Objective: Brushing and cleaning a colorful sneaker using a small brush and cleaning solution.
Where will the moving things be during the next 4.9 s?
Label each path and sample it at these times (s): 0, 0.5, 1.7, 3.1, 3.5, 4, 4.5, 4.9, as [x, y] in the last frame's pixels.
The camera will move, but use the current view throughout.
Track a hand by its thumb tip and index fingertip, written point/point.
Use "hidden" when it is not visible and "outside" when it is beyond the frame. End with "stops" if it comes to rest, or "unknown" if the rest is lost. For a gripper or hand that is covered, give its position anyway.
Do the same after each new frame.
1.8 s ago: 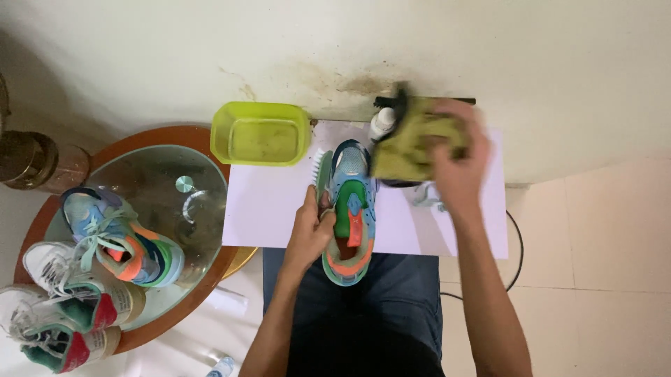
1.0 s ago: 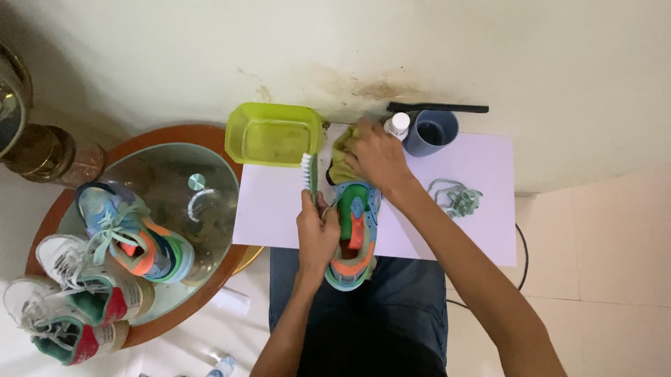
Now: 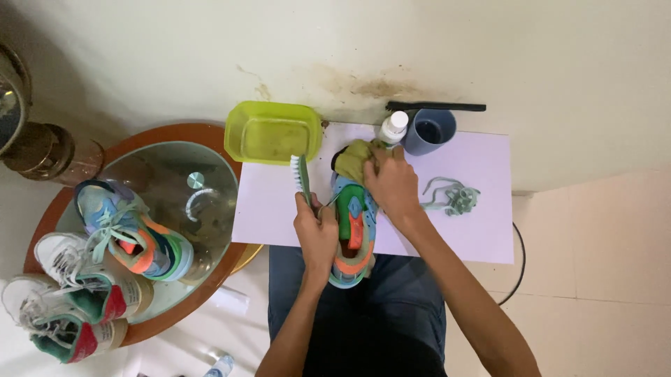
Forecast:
unlaced multicolor sneaker: [354, 220] [355, 217] [363, 210] [373, 211] [374, 218] [378, 221] stops
green scrub brush: [302, 181] [302, 182] [326, 189] [349, 221] [386, 236] [384, 230] [353, 198] [357, 206]
olive green cloth: [356, 160] [439, 181] [462, 153] stops
left hand: [320, 212]/[323, 209] [322, 213]/[323, 208] [328, 204]/[346, 217] [334, 213]/[336, 223] [375, 225]/[363, 227] [375, 215]/[365, 213] [349, 197]/[344, 197] [351, 200]/[344, 203]
right hand: [369, 164]/[373, 154] [455, 153]/[450, 155] [355, 222]/[357, 206] [387, 203]/[384, 212] [386, 202]/[373, 207] [386, 195]/[365, 192] [397, 185]/[373, 195] [393, 181]/[363, 200]

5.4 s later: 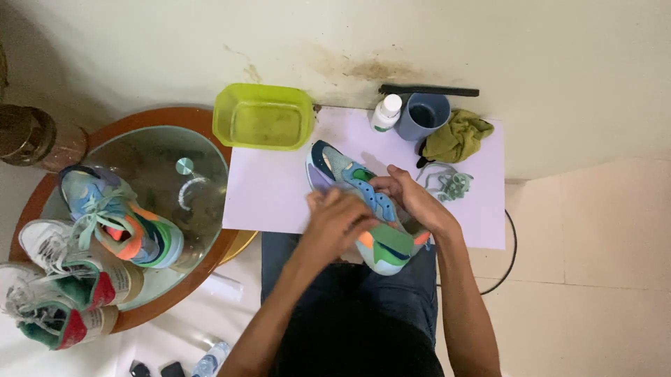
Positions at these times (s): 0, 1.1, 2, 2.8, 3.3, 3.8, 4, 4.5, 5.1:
unlaced multicolor sneaker: [368, 206] [369, 207] [361, 191] [356, 191] [348, 189] [349, 188] [345, 187] stops
green scrub brush: [382, 234] [261, 154] [274, 123] [329, 173] [371, 231] [336, 189] [369, 237] [325, 217] [354, 222]
left hand: [373, 214]/[365, 212] [242, 159]/[247, 163] [249, 132]/[261, 125] [315, 179]/[316, 169] [357, 214]/[358, 207] [335, 188]/[333, 182] [359, 221]/[356, 219] [322, 216]/[318, 212] [339, 206]/[336, 202]
right hand: [394, 167]/[363, 184] [381, 189]/[366, 189] [379, 182]/[364, 170] [380, 182]/[364, 200] [373, 179]/[368, 207] [375, 182]/[368, 203] [372, 180]/[364, 200] [364, 183]/[361, 209] [362, 183]/[360, 209]

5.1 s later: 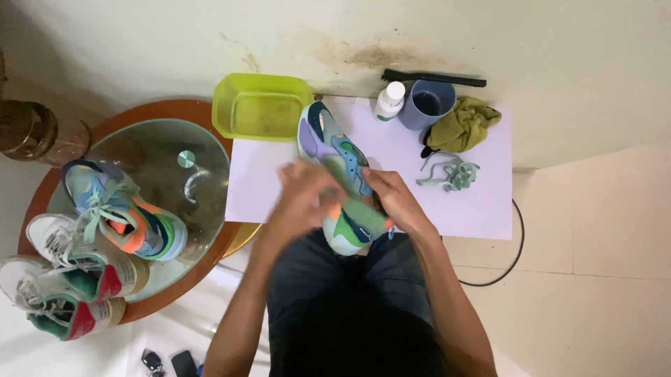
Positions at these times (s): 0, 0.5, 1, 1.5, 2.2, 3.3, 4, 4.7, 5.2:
green scrub brush: [355, 210] [338, 175] [358, 204] [324, 161] [341, 189] [344, 189] [336, 168] [348, 195] [377, 227]
left hand: [340, 195]/[337, 191] [325, 173]/[319, 173] [338, 190]/[335, 183] [311, 162]/[307, 165] [323, 177]/[316, 180] [333, 182]/[325, 183] [328, 168]/[321, 171] [340, 185]/[332, 184] [374, 209]/[362, 209]
right hand: [363, 171]/[362, 198] [375, 168]/[370, 191] [374, 165]/[375, 190] [375, 164]/[364, 181] [361, 161]/[349, 190] [372, 168]/[372, 198] [371, 163]/[372, 196] [363, 166]/[368, 198] [363, 167]/[366, 198]

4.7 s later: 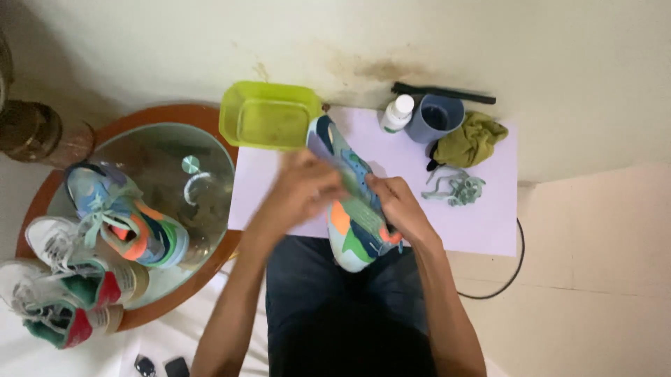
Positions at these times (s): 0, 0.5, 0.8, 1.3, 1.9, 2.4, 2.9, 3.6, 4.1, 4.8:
unlaced multicolor sneaker: [352, 195] [347, 187] [346, 192] [348, 191] [345, 191] [352, 193] [352, 193] [337, 191] stops
green scrub brush: [354, 206] [383, 239] [370, 233] [370, 227] [381, 237] [331, 173] [353, 200] [350, 191] [353, 201] [363, 215]
left hand: [346, 196]/[338, 195] [380, 221]/[368, 221] [361, 205]/[346, 211] [361, 213]/[355, 210] [366, 213]/[361, 209] [331, 171]/[319, 172] [340, 196]/[329, 200] [342, 213]/[329, 184] [353, 211]/[347, 187] [363, 222]/[362, 203]
right hand: [369, 177]/[374, 209] [369, 178]/[372, 210] [366, 177]/[371, 207] [367, 178]/[374, 212] [364, 176]/[370, 207] [367, 175]/[370, 206] [381, 171]/[366, 197] [364, 224]/[348, 192] [371, 212]/[362, 226] [373, 204]/[356, 213]

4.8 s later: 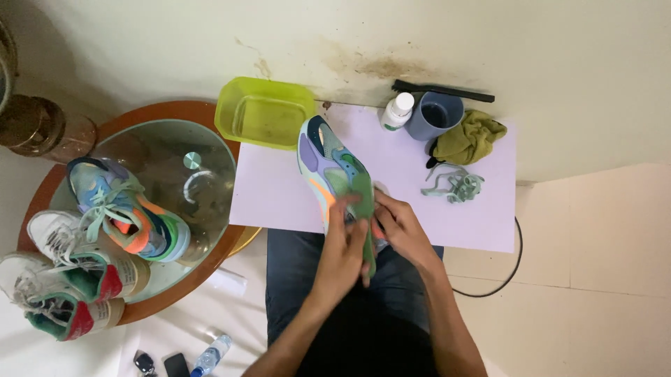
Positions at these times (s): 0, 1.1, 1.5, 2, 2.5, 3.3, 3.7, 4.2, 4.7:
unlaced multicolor sneaker: [340, 185] [355, 186] [362, 189] [361, 177] [354, 177] [356, 176] stops
green scrub brush: [364, 213] [368, 230] [263, 130] [277, 124] [272, 119] [365, 196] [371, 178] [368, 172] [365, 172]
left hand: [364, 219]/[364, 202] [358, 240]/[361, 222] [258, 144]/[255, 128] [273, 133]/[272, 125] [262, 127]/[266, 119] [364, 220]/[362, 204] [372, 203]/[367, 190] [364, 192]/[364, 178] [363, 193]/[363, 181]
right hand: [374, 203]/[358, 211] [392, 202]/[374, 180] [390, 205]/[387, 182] [382, 195]/[379, 172] [373, 191]/[363, 173] [388, 196]/[369, 183] [390, 193]/[371, 191] [385, 195]/[365, 185] [385, 193]/[374, 175]

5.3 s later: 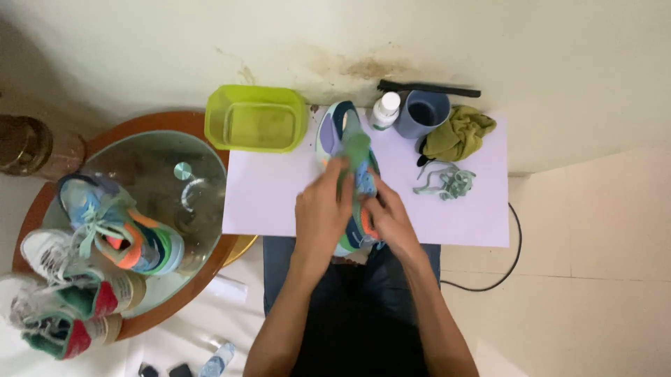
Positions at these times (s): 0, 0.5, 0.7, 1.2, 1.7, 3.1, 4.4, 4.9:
unlaced multicolor sneaker: [349, 178] [345, 174] [342, 177] [340, 180] [341, 178] [344, 178] [371, 182] [377, 184]
green scrub brush: [352, 157] [344, 157] [336, 131] [336, 147] [331, 168] [327, 157] [364, 210] [365, 177]
left hand: [350, 176]/[349, 166] [339, 175]/[337, 167] [334, 151]/[331, 142] [336, 168]/[335, 160] [329, 187]/[329, 174] [324, 182]/[324, 171] [351, 197]/[357, 195] [353, 185]/[363, 181]
right hand: [367, 195]/[362, 160] [355, 195]/[351, 165] [349, 198]/[347, 160] [350, 194]/[343, 167] [354, 194]/[347, 173] [366, 190]/[352, 188] [393, 177]/[378, 171] [395, 177]/[385, 162]

